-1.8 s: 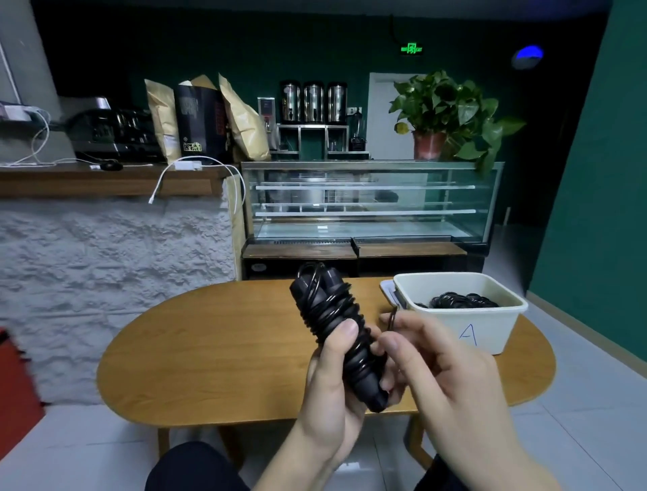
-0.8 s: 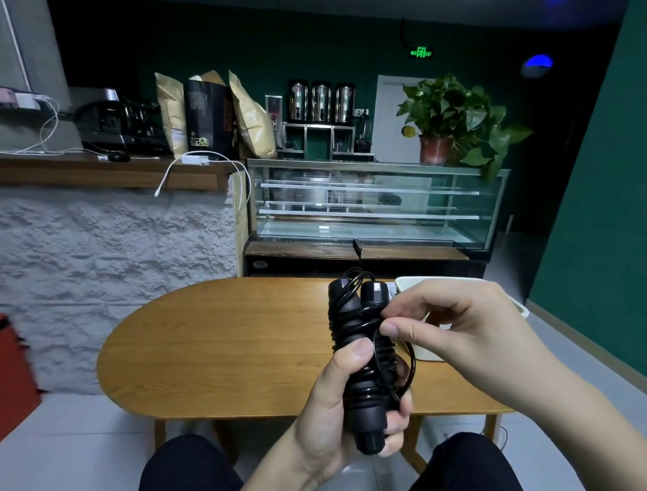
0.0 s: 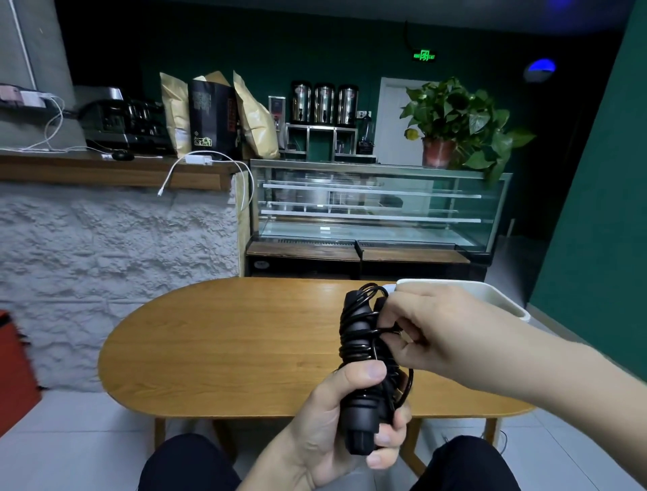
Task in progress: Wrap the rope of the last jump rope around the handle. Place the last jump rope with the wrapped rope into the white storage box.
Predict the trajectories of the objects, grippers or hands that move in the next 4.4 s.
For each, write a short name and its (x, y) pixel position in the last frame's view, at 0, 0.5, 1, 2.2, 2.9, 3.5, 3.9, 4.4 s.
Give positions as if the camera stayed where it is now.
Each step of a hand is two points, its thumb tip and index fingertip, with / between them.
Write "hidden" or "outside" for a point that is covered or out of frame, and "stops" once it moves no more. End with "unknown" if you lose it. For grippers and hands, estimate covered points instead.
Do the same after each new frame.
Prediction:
black jump rope: (366, 362) (365, 354) (379, 362) (374, 359) (381, 373) (365, 337) (374, 325) (409, 274)
left hand: (399, 377)/(409, 394) (388, 351)/(399, 373) (406, 364)/(420, 390) (399, 367)/(417, 388) (394, 376)/(426, 398) (368, 327)/(407, 343) (388, 314)/(400, 333) (419, 261)/(433, 267)
right hand: (388, 342)/(391, 339) (386, 333)/(394, 332) (395, 337)/(392, 345) (394, 329)/(400, 338) (398, 345)/(407, 348) (382, 288)/(393, 293) (398, 298)/(385, 287) (438, 250)/(432, 261)

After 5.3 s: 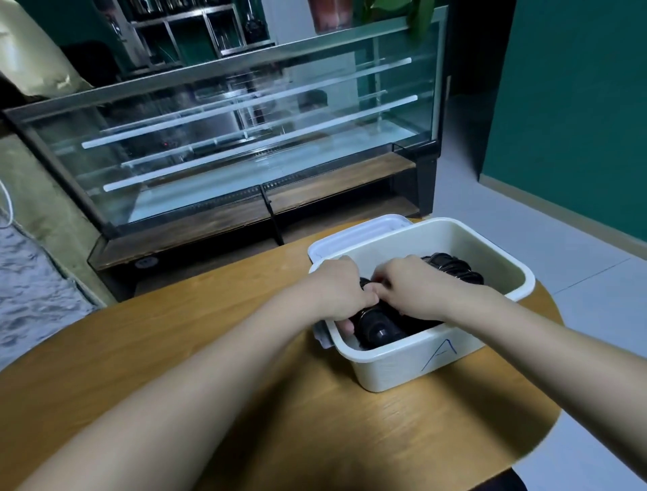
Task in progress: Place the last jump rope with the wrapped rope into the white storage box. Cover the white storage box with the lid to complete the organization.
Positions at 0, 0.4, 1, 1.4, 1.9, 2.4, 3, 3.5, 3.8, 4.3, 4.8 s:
black jump rope: (372, 320) (369, 315) (153, 422) stops
white storage box marked A: (423, 309) (423, 309) (396, 322) (324, 355) (244, 388) (233, 390) (253, 392) stops
white plastic box lid: (359, 239) (359, 239) (359, 239) (359, 239) (359, 239) (359, 239) (359, 239) (366, 252) (365, 241) (285, 172) (103, 344)
left hand: (376, 296)/(351, 292) (352, 289)/(351, 268) (300, 317)/(317, 295) (207, 361)/(232, 326) (93, 421)/(125, 375) (115, 378)/(129, 343) (300, 255)/(302, 250) (334, 255)/(326, 252) (318, 235)/(317, 236) (162, 145)/(203, 168) outside
right hand: (365, 284)/(380, 291) (384, 266)/(385, 257) (437, 273)/(447, 249) (346, 322)/(369, 286) (231, 373)/(273, 332) (226, 360)/(258, 313) (381, 254)/(395, 242) (393, 236)/(412, 234) (404, 221)/(419, 219) (376, 128)/(363, 171) (229, 307)/(245, 292)

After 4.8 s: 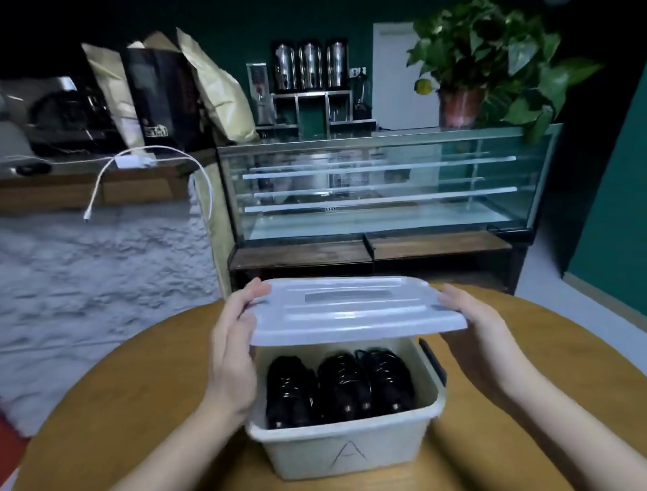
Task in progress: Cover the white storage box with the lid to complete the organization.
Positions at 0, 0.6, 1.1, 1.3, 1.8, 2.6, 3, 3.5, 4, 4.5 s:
white plastic box lid: (350, 307) (339, 370) (339, 368) (340, 373) (346, 353) (348, 346) (348, 348) (348, 346) (346, 321) (343, 306)
left hand: (251, 313)/(271, 290) (254, 400)/(280, 360) (262, 400)/(285, 367) (265, 408)/(290, 375) (285, 375)/(301, 348) (282, 344)/(273, 363) (277, 340)/(268, 341) (277, 337)/(266, 330) (285, 316)/(296, 296) (318, 304)/(320, 312)
right hand: (433, 306)/(421, 304) (423, 375)/(409, 343) (424, 375)/(413, 338) (425, 384)/(413, 342) (426, 354)/(414, 324) (409, 334)/(415, 345) (414, 331)/(418, 337) (414, 328)/(417, 333) (401, 307)/(406, 297) (371, 308)/(364, 311)

